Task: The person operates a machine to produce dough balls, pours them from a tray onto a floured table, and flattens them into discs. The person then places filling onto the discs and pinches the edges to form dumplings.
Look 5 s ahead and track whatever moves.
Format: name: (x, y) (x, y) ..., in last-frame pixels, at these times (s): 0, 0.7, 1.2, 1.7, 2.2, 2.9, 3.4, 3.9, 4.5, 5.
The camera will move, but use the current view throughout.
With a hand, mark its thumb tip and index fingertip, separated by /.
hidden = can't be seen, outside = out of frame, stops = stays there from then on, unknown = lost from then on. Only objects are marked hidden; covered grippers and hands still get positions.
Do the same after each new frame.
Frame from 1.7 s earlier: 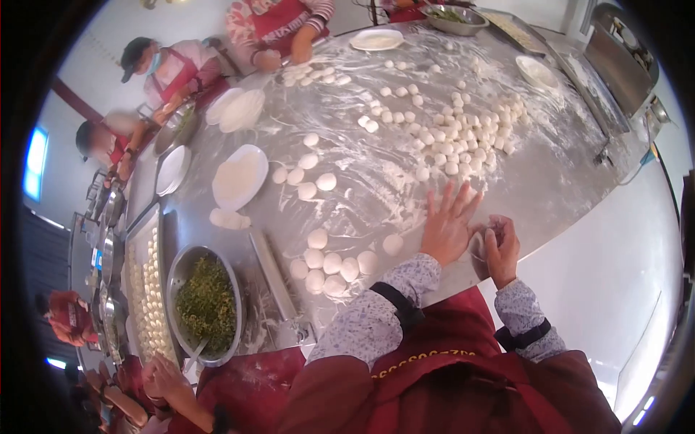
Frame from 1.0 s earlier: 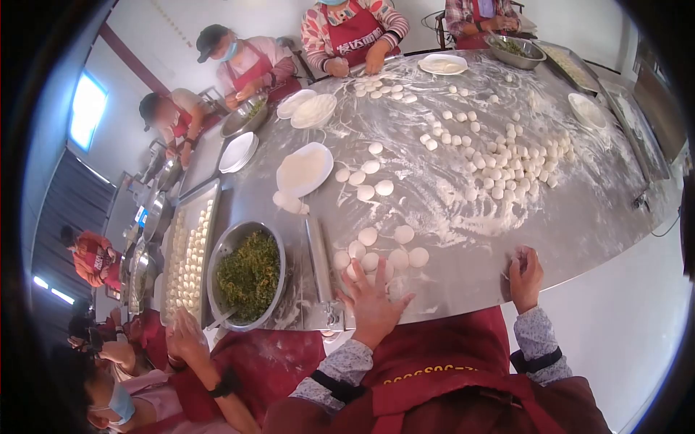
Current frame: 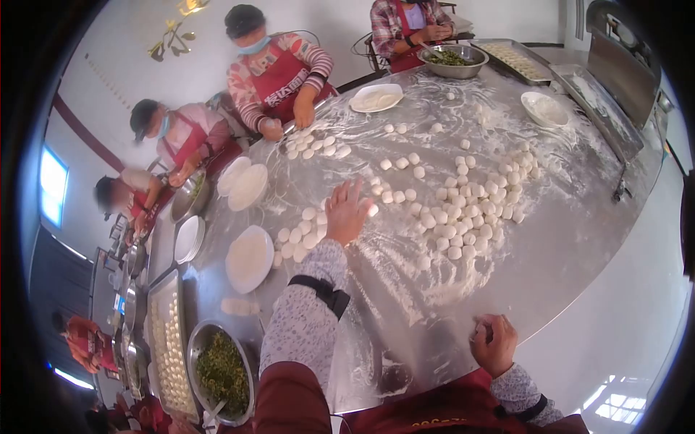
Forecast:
handful of dough balls: (389, 195) (422, 297) hidden hidden hidden hidden hidden hidden hidden hidden
small white dough piece: hidden hidden (359, 348) (355, 359) hidden hidden (314, 371) stops
small white dough piece: hidden hidden hidden (396, 348) (390, 364) hidden hidden (325, 386) stops
small white dough piece: hidden hidden hidden hidden hidden hidden (367, 365) (346, 376) (323, 386) (323, 386)
left hand: (370, 203)/(360, 179) (436, 323)/(441, 287) (370, 351)/(365, 328) (362, 360)/(359, 346) (344, 353)/(328, 328) (353, 329)/(331, 303) (370, 338)/(354, 316) (411, 324)/(400, 298) (393, 329)/(376, 300) (392, 336)/(382, 310)
right hand: (483, 326)/(482, 320) (466, 338)/(473, 313) (394, 358)/(388, 330) (404, 344)/(401, 328) (398, 366)/(395, 348) (378, 353)/(380, 336) (391, 344)/(387, 329) (433, 335)/(431, 321) (406, 357)/(410, 337) (431, 330)/(432, 312)

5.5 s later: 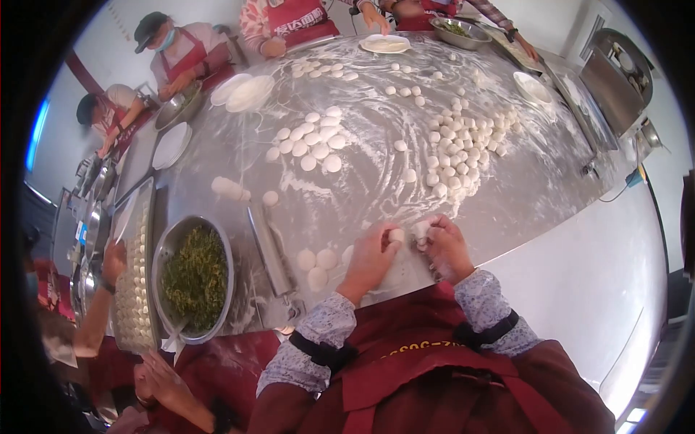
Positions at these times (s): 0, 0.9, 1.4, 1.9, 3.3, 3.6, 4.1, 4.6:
small white dough piece: (396, 234) (387, 220) (380, 209) (380, 209) (380, 209) (380, 209) (380, 209) hidden
small white dough piece: hidden hidden hidden (430, 223) hidden (420, 208) (420, 208) hidden
bunch of flattened dough discs: hidden hidden hidden hidden hidden (346, 237) (318, 239) (311, 148)
left hand: (399, 244)/(396, 228) (419, 215)/(418, 184) (431, 219)/(428, 187) (404, 212)/(397, 178) (453, 206)/(454, 166) (461, 235)/(466, 207) (360, 274)/(325, 244) (352, 147)/(320, 130)
right hand: (428, 229)/(424, 222) (425, 248)/(430, 230) (441, 206)/(446, 186) (416, 240)/(422, 227) (467, 225)/(465, 216) (480, 221)/(479, 213) (472, 227)/(473, 217) (471, 228)/(470, 225)

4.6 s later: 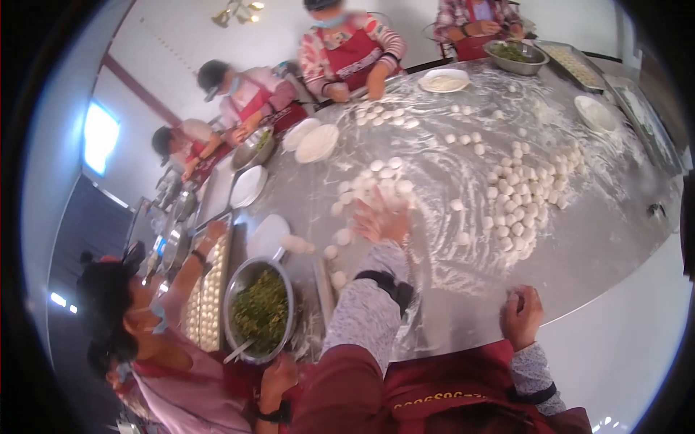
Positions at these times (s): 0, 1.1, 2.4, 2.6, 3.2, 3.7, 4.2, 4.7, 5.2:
small white dough piece: hidden (394, 327) (347, 323) stops
small white dough piece: hidden (442, 307) hidden hidden (362, 324) stops
small white dough piece: hidden hidden hidden (460, 291) hidden hidden (357, 318) stops
small white dough piece: hidden hidden hidden hidden hidden (447, 300) (420, 301) (393, 301) (367, 301)
small white dough piece: hidden hidden hidden hidden hidden hidden (495, 266) (419, 319) (402, 318)
left hand: (410, 205)/(378, 188) (420, 315)/(421, 302) (464, 274)/(459, 241) (485, 286)/(486, 257) (479, 277)/(479, 245) (443, 283)/(443, 258) (496, 275)/(500, 246) (440, 275)/(440, 250) (474, 266)/(472, 236)
right hand: (515, 296)/(515, 292) (457, 304)/(453, 283) (478, 299)/(482, 284) (502, 274)/(501, 255) (488, 283)/(496, 263) (474, 287)/(479, 276) (527, 260)/(531, 243) (453, 300)/(461, 290) (482, 292)/(483, 279)

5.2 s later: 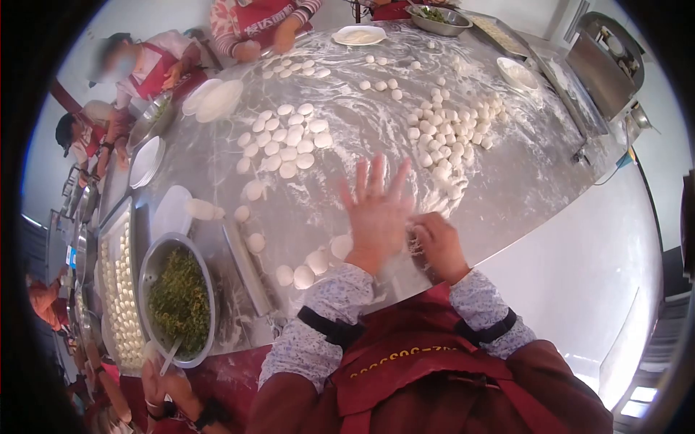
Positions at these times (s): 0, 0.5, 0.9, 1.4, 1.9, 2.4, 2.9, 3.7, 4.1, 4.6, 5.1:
small white dough piece: (369, 252) (347, 254) (329, 256) stops
small white dough piece: hidden (403, 227) (382, 238) (356, 252) (330, 265) stops
small white dough piece: hidden hidden (449, 181) (411, 234) (393, 237) (374, 241) (354, 244) stops
small white dough piece: hidden hidden hidden hidden hidden (410, 240) hidden hidden hidden (369, 243) (369, 243)
left hand: (410, 203)/(405, 171) (384, 220)/(383, 190) (432, 211)/(432, 180) (388, 217)/(385, 189) (433, 203)/(432, 168) (388, 213)/(386, 183) (440, 220)/(437, 190) (391, 215)/(387, 185) (406, 208)/(402, 179) (421, 256)/(421, 238) (463, 241)/(470, 206)
right hand: (421, 231)/(420, 217) (407, 231)/(410, 216) (442, 192)/(445, 176) (412, 235)/(416, 215) (445, 233)/(445, 215) (414, 245)/(416, 228) (446, 175)/(440, 152) (419, 250)/(425, 232) (424, 253)/(429, 244) (441, 251)/(445, 247) (485, 215)/(490, 202)

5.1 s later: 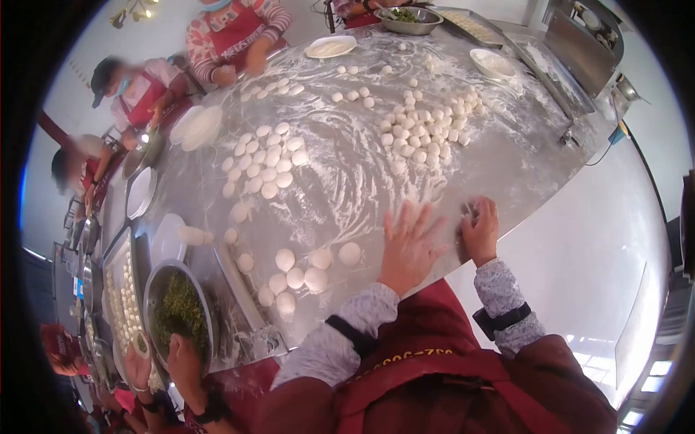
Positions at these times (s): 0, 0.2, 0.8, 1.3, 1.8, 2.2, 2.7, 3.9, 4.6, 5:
bunch of flattened dough discs: hidden (302, 277) (307, 272) (266, 191) stops
handful of dough balls: (354, 97) (354, 97) (354, 97) (354, 97) (352, 94) (400, 126) (380, 218) hidden hidden hidden
left hand: (444, 243)/(446, 207) (436, 245)/(439, 213) (341, 296)/(301, 266) (367, 220)/(364, 189) (357, 107)/(346, 88) (409, 129)/(402, 112) (383, 236)/(391, 205) (320, 231)/(301, 200) (346, 233)/(328, 200) (343, 250)/(329, 221)
right hand: (467, 213)/(470, 200) (464, 218)/(466, 212) (443, 230)/(443, 223) (443, 232)/(443, 228) (443, 234)/(440, 227) (440, 237)/(440, 226) (431, 241)/(438, 206) (371, 275)/(370, 254) (361, 268)/(356, 250) (365, 254)/(359, 237)

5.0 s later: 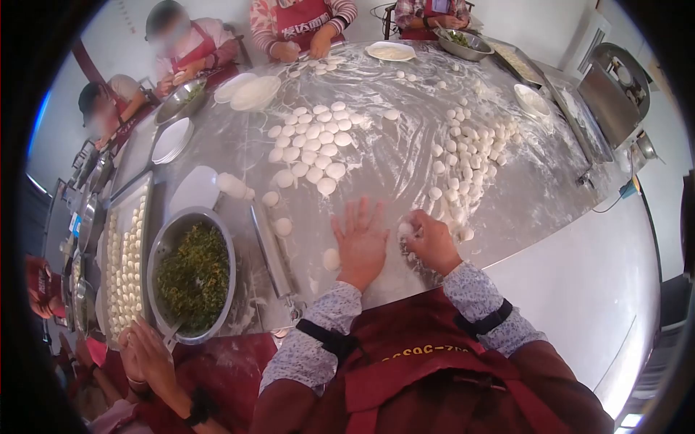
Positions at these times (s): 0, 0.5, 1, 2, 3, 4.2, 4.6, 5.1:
small white dough piece: (406, 230) hidden hidden (347, 219) stops
small white dough piece: hidden hidden (407, 233) (375, 215) stops
small white dough piece: hidden hidden hidden hidden hidden (447, 212) (450, 212) (446, 232)
left hand: (386, 232)/(381, 202) (430, 220)/(433, 191) (384, 212)/(383, 184) (421, 203)/(421, 169) (433, 210)/(433, 183) (408, 209)/(408, 181) (440, 204)/(440, 175) (410, 207)/(410, 178)
right hand: (409, 239)/(406, 222) (456, 221)/(459, 205) (408, 237)/(406, 227) (431, 229)/(433, 214) (449, 201)/(448, 186) (424, 231)/(424, 221) (453, 216)/(453, 200) (444, 234)/(446, 225)

